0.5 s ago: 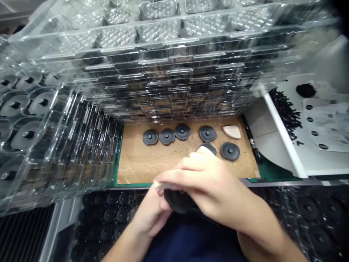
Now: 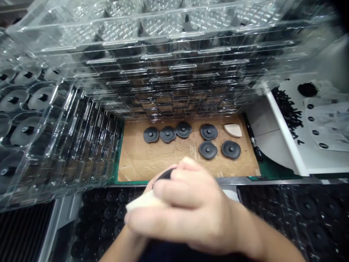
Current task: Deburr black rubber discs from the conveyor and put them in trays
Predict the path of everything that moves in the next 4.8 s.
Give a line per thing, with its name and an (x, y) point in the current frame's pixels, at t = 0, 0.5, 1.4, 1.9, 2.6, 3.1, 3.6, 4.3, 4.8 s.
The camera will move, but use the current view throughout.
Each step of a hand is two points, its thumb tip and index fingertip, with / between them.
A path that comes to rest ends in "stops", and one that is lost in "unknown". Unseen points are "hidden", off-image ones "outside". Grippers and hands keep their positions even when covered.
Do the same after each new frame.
black rubber disc: (165, 185) (148, 175) (140, 183) (147, 181) (158, 179) (169, 185) (161, 193) (128, 183) (138, 190)
cream wedge-shaped sponge: (143, 202) (180, 159) (136, 194) (149, 179) (182, 173) (175, 172) (158, 184) (129, 203) (151, 171)
right hand: (172, 185)/(151, 195) (176, 158)/(167, 154) (140, 200)/(124, 194) (151, 189)/(138, 193) (184, 168)/(177, 170) (175, 174)/(156, 178) (167, 185)/(147, 187) (118, 204)/(108, 200) (146, 189)/(135, 185)

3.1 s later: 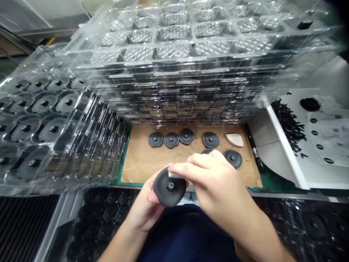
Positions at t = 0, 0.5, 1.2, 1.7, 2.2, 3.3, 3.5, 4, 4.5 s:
black rubber disc: (170, 186) (162, 192) (132, 181) (141, 187) (151, 195) (190, 187) (185, 195) (183, 225) (191, 248)
cream wedge-shaped sponge: (176, 174) (159, 184) (133, 200) (154, 172) (155, 167) (176, 168) stops
left hand: (162, 177)/(178, 173) (152, 190)/(169, 163) (127, 190)/(140, 164) unknown
right hand: (175, 173)/(158, 177) (168, 182)/(150, 183) (124, 196)/(115, 193) (149, 185)/(139, 182) (165, 172)/(148, 171) (211, 187)/(210, 185) (197, 202)/(195, 201) (191, 238)/(195, 241) outside

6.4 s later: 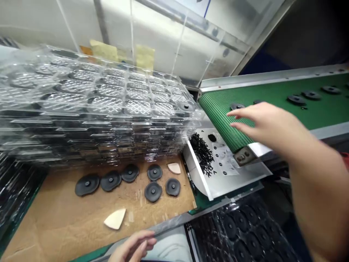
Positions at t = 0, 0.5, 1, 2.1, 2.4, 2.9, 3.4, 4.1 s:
cream wedge-shaped sponge: (116, 219) (116, 219) (116, 219) outside outside (119, 235) hidden hidden
black rubber disc: (237, 107) (181, 165) outside outside (74, 247) (95, 246) outside (68, 248)

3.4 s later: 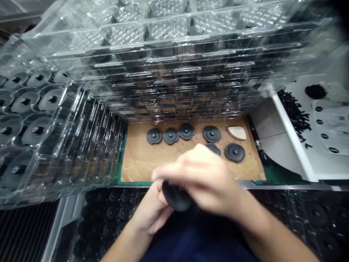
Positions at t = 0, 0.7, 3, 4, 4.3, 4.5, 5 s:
cream wedge-shaped sponge: hidden hidden (204, 192) (162, 197) (152, 180) (160, 170) (204, 179)
black rubber disc: (179, 194) (158, 177) (160, 197) (151, 184) (153, 178) (156, 192) (165, 182)
left hand: (179, 188)/(184, 171) (163, 187)/(167, 164) (159, 215)/(160, 168) (160, 190)/(161, 162) (160, 195)/(163, 166) (170, 196)/(171, 159) (161, 195)/(167, 157)
right hand: (178, 167)/(163, 170) (163, 187)/(151, 181) (196, 212)/(177, 203) (157, 200)/(141, 195) (164, 196)/(147, 183) (170, 197)/(152, 181) (204, 177)/(198, 168)

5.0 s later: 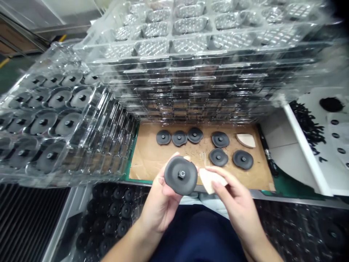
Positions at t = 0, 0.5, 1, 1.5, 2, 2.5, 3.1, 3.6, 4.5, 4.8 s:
cream wedge-shaped sponge: (212, 180) (177, 198) (198, 181) (183, 172) (176, 166) stops
black rubber disc: (181, 175) (180, 179) (183, 186) (167, 199) (127, 195) (138, 199) hidden hidden hidden hidden
left hand: (176, 187)/(179, 155) (185, 192)/(183, 162) (178, 204)/(183, 165) (150, 198)/(175, 175) (105, 192)/(142, 178) (150, 213)/(103, 185) (100, 244)/(101, 238) outside (154, 166)/(154, 161) unknown
right hand: (213, 177)/(207, 168) (184, 197)/(167, 193) (204, 188)/(188, 184) (169, 180)/(154, 183) (173, 168)/(170, 166) (160, 194)/(146, 184) (157, 210)/(159, 204) (160, 205)/(165, 192) (287, 164)/(292, 142) (311, 139)/(301, 134)

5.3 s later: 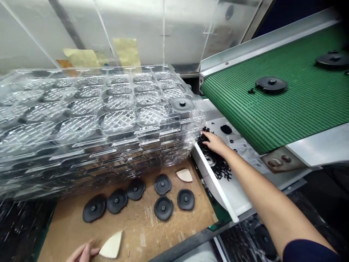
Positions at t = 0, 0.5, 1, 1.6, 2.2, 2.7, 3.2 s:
cream wedge-shaped sponge: (111, 246) (117, 242) (108, 251) (127, 240) outside outside hidden
black rubber disc: hidden (237, 232) outside outside outside outside hidden
right hand: (200, 138)/(201, 132) (261, 260)/(224, 199) outside/(102, 259) outside/(108, 248) outside outside outside

